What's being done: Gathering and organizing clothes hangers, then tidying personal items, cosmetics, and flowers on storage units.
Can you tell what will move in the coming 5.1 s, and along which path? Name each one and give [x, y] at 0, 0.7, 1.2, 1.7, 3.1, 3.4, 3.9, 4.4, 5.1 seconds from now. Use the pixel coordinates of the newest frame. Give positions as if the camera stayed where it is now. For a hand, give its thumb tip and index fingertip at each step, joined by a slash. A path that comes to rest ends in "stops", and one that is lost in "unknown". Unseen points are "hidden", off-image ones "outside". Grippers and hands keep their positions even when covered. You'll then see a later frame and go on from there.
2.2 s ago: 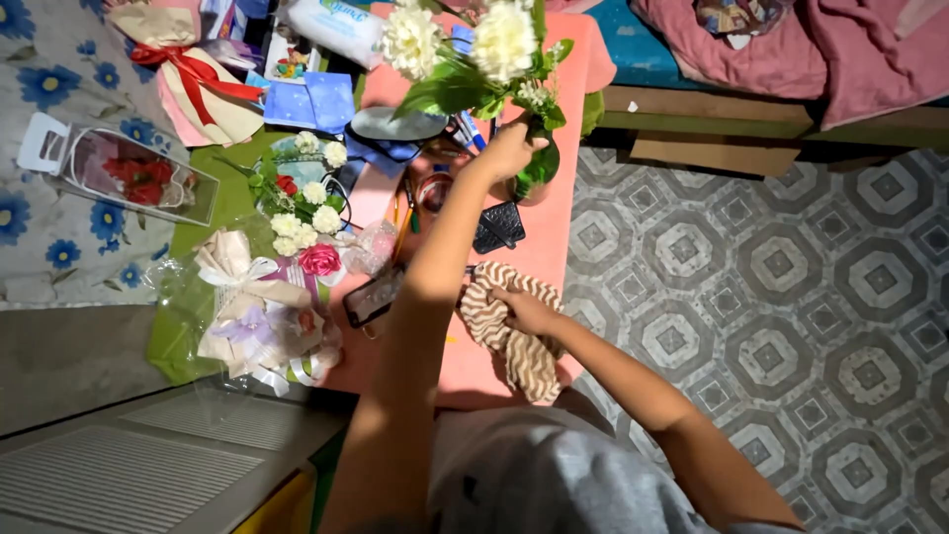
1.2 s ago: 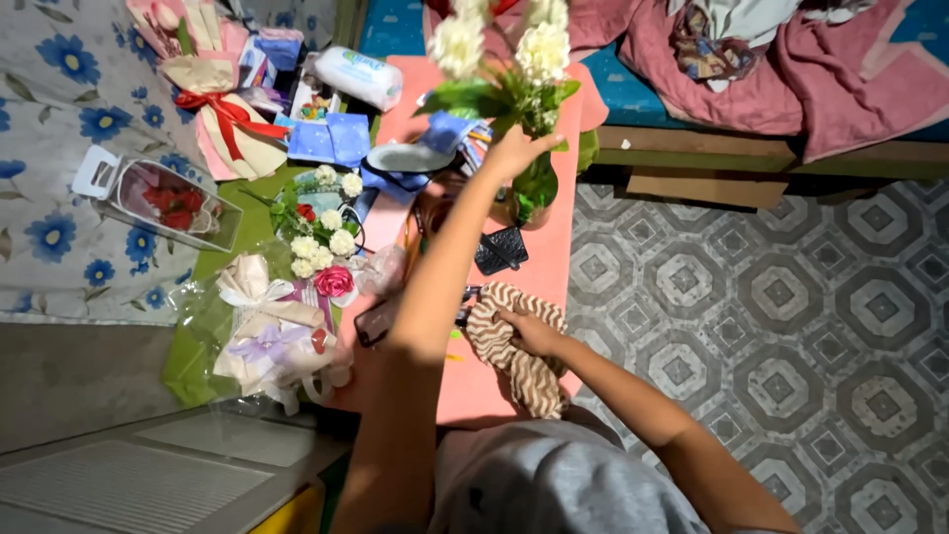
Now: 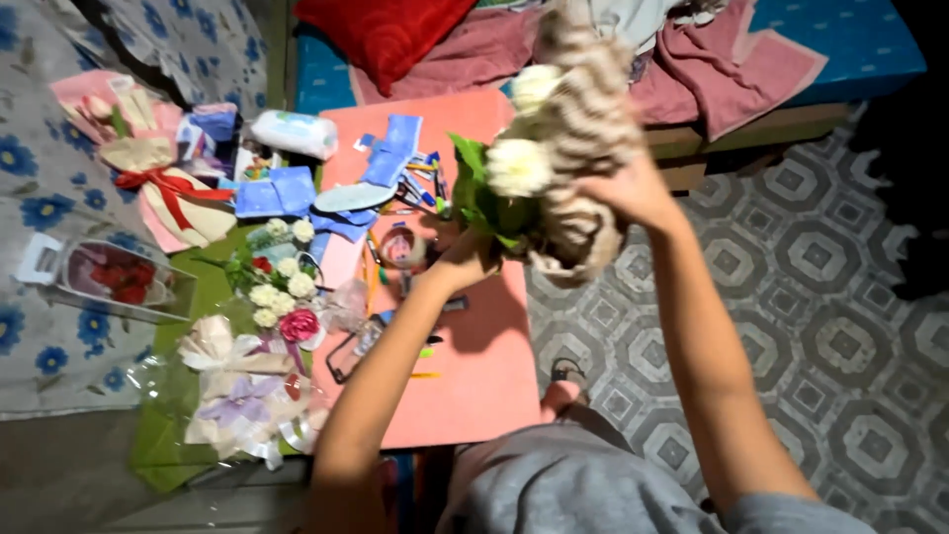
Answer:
large white artificial flower bouquet: [507, 175] [523, 166] [528, 215] [477, 165] [476, 182] [505, 165] [494, 180] [528, 210] [531, 226]
brown and cream zigzag cloth: [584, 141] [661, 114] [603, 183] [677, 107] [634, 123] [594, 146] [667, 106] [642, 140] [613, 161]
left hand: [492, 252]/[499, 240] [522, 248]/[523, 235] [506, 279]/[510, 257] [482, 253]/[482, 244] [472, 251]/[457, 226] [501, 232]/[493, 210] [461, 259]/[455, 233] [475, 271]/[475, 247] [482, 275]/[483, 248]
right hand: [582, 179]/[586, 118] [682, 102]/[699, 71] [596, 168]/[587, 135] [732, 89]/[687, 78] [627, 137]/[630, 89] [593, 161]/[599, 115] [680, 111]/[697, 87] [632, 152]/[640, 93] [614, 145]/[620, 102]

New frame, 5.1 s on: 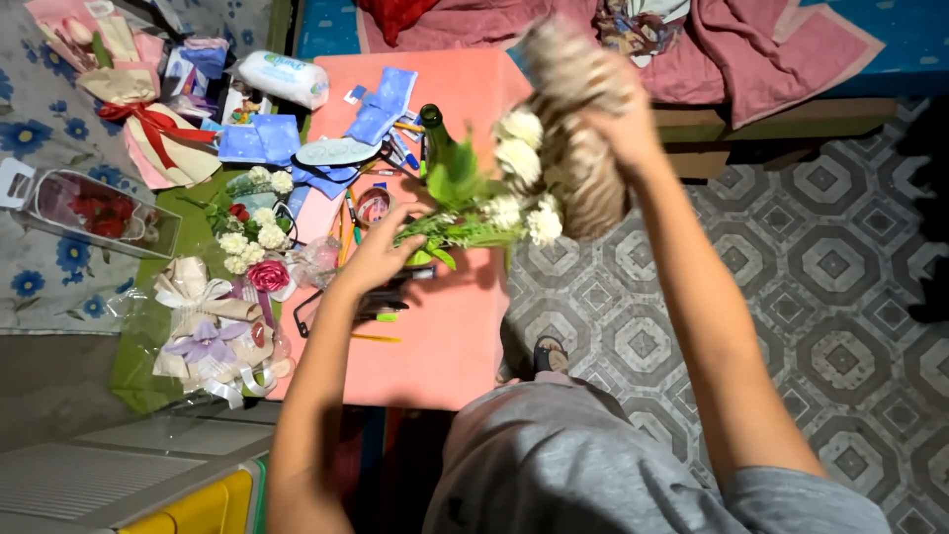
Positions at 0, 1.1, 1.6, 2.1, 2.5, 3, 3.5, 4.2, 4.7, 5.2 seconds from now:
large white artificial flower bouquet: [482, 193] [420, 132] [465, 208] [423, 151] [462, 175] [438, 156] [425, 165] [436, 163] [441, 178] [451, 184]
brown and cream zigzag cloth: [575, 131] [614, 58] [481, 137] [653, 57] [547, 117] [519, 146] [584, 80] [605, 66] [584, 76] [500, 140]
left hand: [425, 239]/[428, 211] [396, 204]/[422, 219] [454, 214]/[450, 233] [381, 208]/[391, 229] [412, 216]/[425, 233] [410, 225]/[411, 225] [382, 229]/[382, 243] [360, 215]/[376, 191] [371, 217]/[376, 205] [392, 216]/[397, 199]
right hand: [577, 113]/[589, 64] [594, 89]/[615, 50] [491, 174]/[491, 96] [633, 74]/[632, 58] [551, 122]/[529, 112] [585, 68]/[551, 71] [554, 83]/[545, 69] [535, 124]/[532, 70] [601, 65]/[618, 8] [497, 150]/[500, 90]

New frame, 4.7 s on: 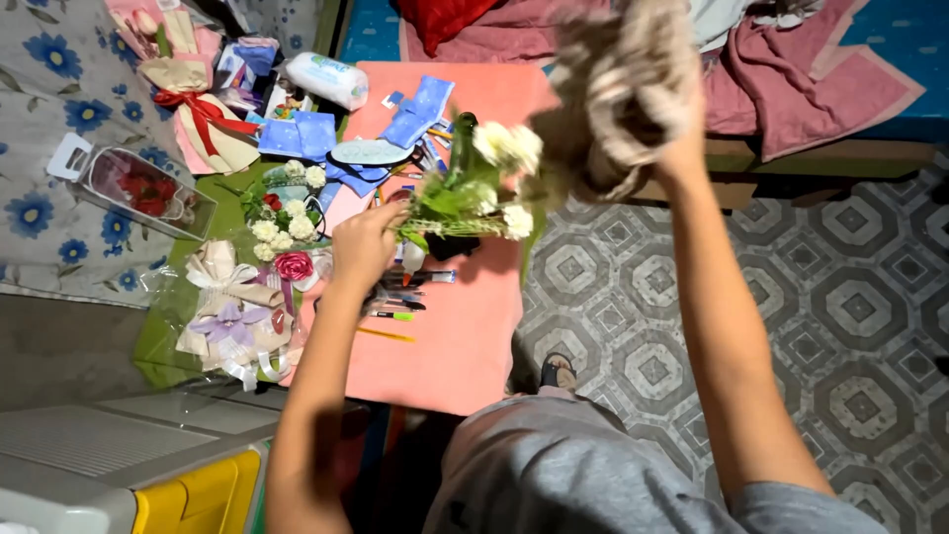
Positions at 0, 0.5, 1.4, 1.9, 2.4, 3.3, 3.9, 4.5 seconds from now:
large white artificial flower bouquet: [472, 185] [478, 193] [418, 165] [279, 171] [332, 172] [470, 20] [475, 6] [479, 52]
brown and cream zigzag cloth: [626, 98] [545, 151] [544, 135] [457, 282] [457, 330] stops
left hand: [400, 218]/[406, 207] [421, 219]/[427, 203] [391, 224]/[405, 223] [328, 242]/[349, 255] [358, 248]/[379, 272] [469, 85]/[464, 60] [474, 87]/[476, 52] [485, 139]/[482, 120]
right hand: [641, 89]/[662, 35] [530, 162]/[540, 106] [538, 118]/[534, 91] [455, 296]/[418, 263] [417, 279]/[406, 256] [485, 50]/[483, 37] [494, 9]/outside [491, 85]/[495, 81]

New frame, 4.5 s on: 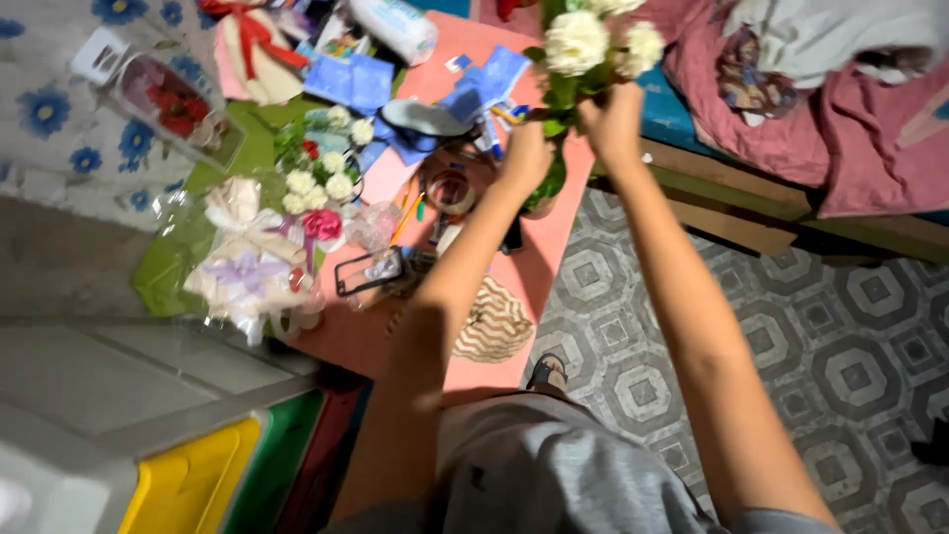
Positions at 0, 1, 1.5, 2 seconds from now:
small white and red flower bouquet: [319, 160] [319, 160] [284, 154] [218, 148]
left hand: [549, 138]/[551, 118] [337, 178]/[342, 170] [234, 116]/[237, 108] [124, 49]/[122, 42]
right hand: [579, 87]/[584, 83] [541, 215]/[535, 192] [470, 226]/[458, 208] [438, 229]/[427, 200]

